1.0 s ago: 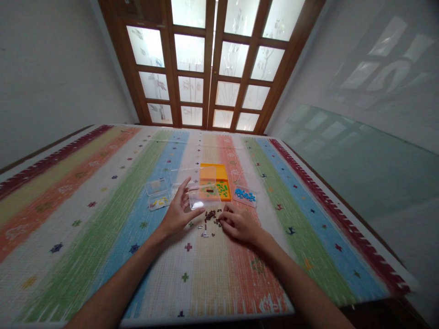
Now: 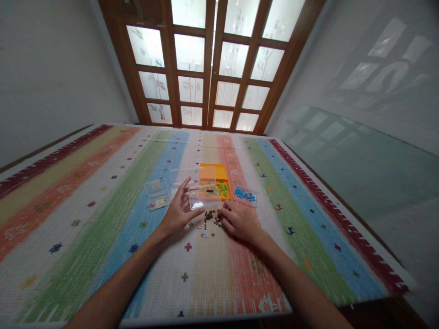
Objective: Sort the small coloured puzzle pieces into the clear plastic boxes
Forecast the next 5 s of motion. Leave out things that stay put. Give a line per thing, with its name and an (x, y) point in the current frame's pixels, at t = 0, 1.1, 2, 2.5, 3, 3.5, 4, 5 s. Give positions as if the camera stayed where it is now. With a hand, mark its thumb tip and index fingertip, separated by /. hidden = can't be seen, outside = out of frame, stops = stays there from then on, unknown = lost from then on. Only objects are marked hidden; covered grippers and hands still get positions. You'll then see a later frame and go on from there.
right hand: (222, 219)/(219, 219) (220, 222)/(209, 217) (215, 228)/(209, 224) (214, 229)/(209, 226) (211, 228)/(213, 228) (214, 226)/(212, 228) (215, 235)/(209, 235) (202, 244)/(203, 231)

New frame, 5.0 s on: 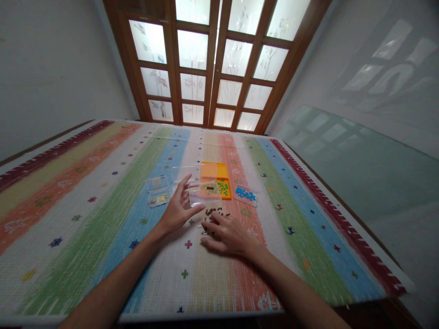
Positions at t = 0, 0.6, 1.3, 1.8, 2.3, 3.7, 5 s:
right hand: (202, 241)/(204, 229) (204, 244)/(205, 237) (203, 235)/(202, 235) (207, 234)/(210, 229) (206, 231)/(207, 219) (208, 233)/(208, 220) (212, 230)/(211, 217)

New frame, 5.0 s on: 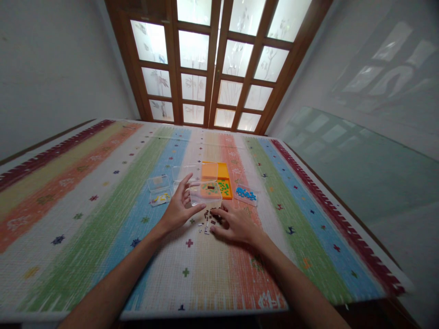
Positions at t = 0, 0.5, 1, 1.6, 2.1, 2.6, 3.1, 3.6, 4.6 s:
right hand: (212, 229)/(211, 217) (213, 229)/(213, 218) (213, 229)/(212, 218) (212, 229)/(208, 215) (213, 229)/(213, 219) (209, 229)/(211, 218) (210, 225)/(212, 213) (220, 226)/(218, 209) (209, 232)/(211, 215)

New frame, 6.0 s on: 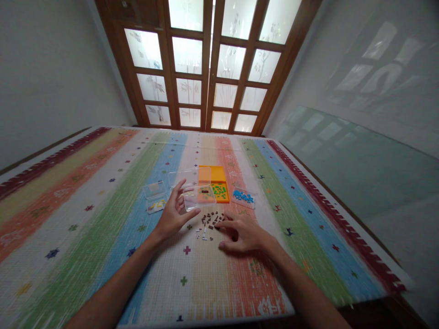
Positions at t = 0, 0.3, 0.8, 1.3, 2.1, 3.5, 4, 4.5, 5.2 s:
right hand: (222, 247)/(214, 228) (221, 245)/(214, 228) (221, 244)/(212, 228) (221, 234)/(221, 235) (216, 244)/(215, 243) (211, 237)/(209, 238) (229, 216)/(225, 217) (227, 223)/(223, 224) (238, 225)/(232, 226)

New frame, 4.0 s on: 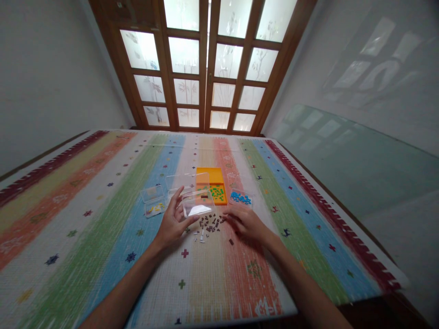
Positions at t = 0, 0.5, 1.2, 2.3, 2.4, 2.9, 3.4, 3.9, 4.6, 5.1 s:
left hand: (199, 215)/(183, 187) (197, 213)/(180, 186) (197, 217)/(183, 185) (202, 224)/(194, 192) (203, 225)/(195, 192) (201, 222)/(193, 191) (198, 218)/(188, 190) (198, 218)/(188, 190) (198, 218)/(189, 191) (202, 222)/(194, 192)
right hand: (227, 218)/(223, 220) (225, 225)/(221, 226) (236, 227)/(230, 228) (220, 211)/(216, 211) (215, 210)/(210, 211) (222, 201)/(221, 204) (224, 226)/(223, 222) (229, 223)/(223, 223) (227, 218)/(225, 220) (203, 208)/(200, 209)

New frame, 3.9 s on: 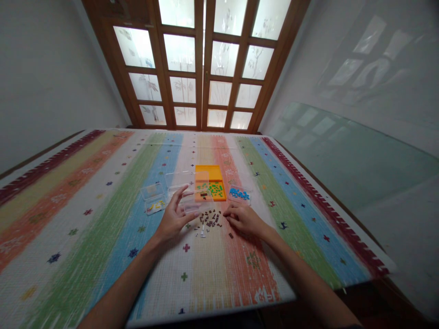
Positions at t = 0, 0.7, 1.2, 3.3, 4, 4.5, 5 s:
right hand: (229, 218)/(222, 218) (226, 213)/(224, 216) (203, 204)/(200, 205) (219, 215)/(214, 217) (222, 212)/(219, 213) (202, 201)/(198, 202) (198, 206)/(190, 206)

